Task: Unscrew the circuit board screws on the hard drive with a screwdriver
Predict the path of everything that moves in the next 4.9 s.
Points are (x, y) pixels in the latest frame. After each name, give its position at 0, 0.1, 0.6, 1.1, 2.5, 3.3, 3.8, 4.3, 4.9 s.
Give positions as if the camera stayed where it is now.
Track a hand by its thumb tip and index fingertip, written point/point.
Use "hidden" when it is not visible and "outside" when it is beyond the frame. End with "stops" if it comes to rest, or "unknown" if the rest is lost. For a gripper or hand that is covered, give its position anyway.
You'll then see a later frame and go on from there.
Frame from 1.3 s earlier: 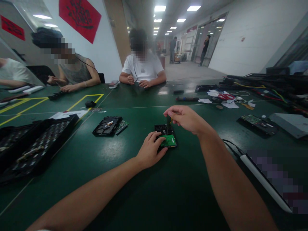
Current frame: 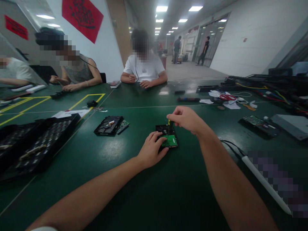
right hand: (167, 116)/(172, 118) (167, 115)/(169, 117) (166, 114)/(167, 119) (167, 114)/(169, 119) (166, 112)/(169, 116) (166, 115)/(168, 116) (165, 114)/(164, 116) stops

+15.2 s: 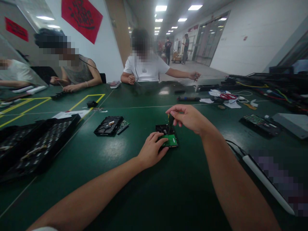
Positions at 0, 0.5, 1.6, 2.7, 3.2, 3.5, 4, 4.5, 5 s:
right hand: (170, 113)/(166, 114) (164, 116)/(170, 117) (169, 115)/(167, 115) (167, 116)/(168, 114) (167, 114)/(167, 117) (165, 117)/(168, 117) (166, 116)/(167, 116) stops

